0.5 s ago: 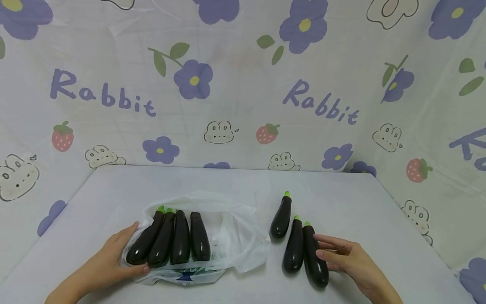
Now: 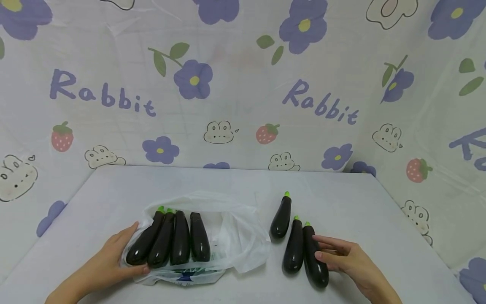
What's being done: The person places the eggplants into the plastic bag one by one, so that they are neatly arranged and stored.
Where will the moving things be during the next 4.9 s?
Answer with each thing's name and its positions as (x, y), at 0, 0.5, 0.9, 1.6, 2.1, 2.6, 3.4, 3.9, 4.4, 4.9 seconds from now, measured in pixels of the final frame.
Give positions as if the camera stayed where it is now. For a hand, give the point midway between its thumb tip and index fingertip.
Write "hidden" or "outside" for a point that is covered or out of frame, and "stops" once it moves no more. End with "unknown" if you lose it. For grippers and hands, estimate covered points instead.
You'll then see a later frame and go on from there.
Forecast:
dark purple eggplant: (315, 257) (315, 257) (315, 257) (315, 257) (314, 256) (318, 256) (320, 251) (319, 248) (319, 248) (307, 245)
right hand: (312, 236) (311, 236) (310, 237) (309, 237) (310, 238) (312, 237) (316, 232) (316, 231) (315, 230) (307, 226)

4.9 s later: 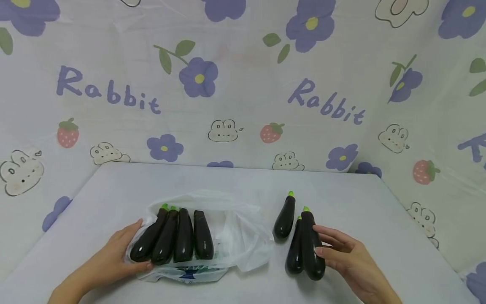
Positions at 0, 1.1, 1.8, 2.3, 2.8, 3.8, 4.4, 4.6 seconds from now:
dark purple eggplant: (311, 246) (229, 244) (220, 239) stops
right hand: (311, 227) (234, 227) (226, 223) (227, 220) (226, 221) (252, 217) (302, 216) (309, 223)

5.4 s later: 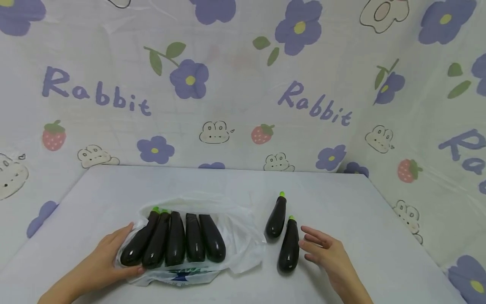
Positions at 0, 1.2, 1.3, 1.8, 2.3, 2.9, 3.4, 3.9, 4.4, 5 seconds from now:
right hand: (299, 226) (290, 228) (290, 228) (291, 231) (291, 232) (291, 232) (288, 230) (291, 230) (293, 228) (290, 226)

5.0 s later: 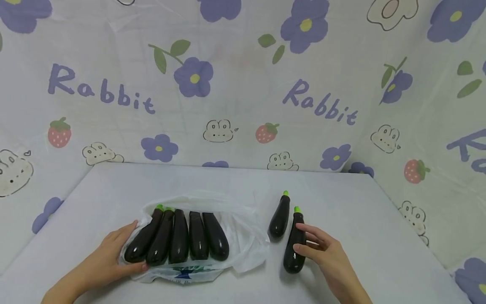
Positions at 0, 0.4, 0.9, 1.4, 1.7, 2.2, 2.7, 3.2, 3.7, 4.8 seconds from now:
dark purple eggplant: (295, 243) (280, 238) (234, 251) (193, 246) (183, 238) (179, 235) (175, 229) (169, 233) stops
right hand: (294, 226) (278, 223) (235, 234) (199, 227) (189, 221) (185, 216) (182, 211) (183, 213) (187, 217) (257, 199)

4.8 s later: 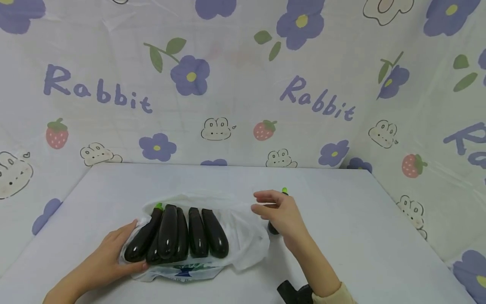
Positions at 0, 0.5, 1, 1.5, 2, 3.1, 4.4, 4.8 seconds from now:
dark purple eggplant: (274, 225) (274, 225) (274, 225) (274, 225) (276, 213) stops
right hand: (256, 197) (284, 188) (288, 188) (281, 191) (278, 195) stops

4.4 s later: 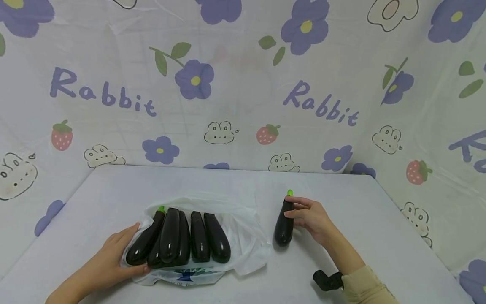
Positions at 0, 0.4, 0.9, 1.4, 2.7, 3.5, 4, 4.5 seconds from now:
dark purple eggplant: (285, 222) (281, 221) (274, 222) (270, 216) (217, 249) (204, 240) (199, 235) (197, 229)
right hand: (286, 201) (283, 200) (276, 200) (272, 195) (219, 224) (204, 219) (198, 214) (196, 209)

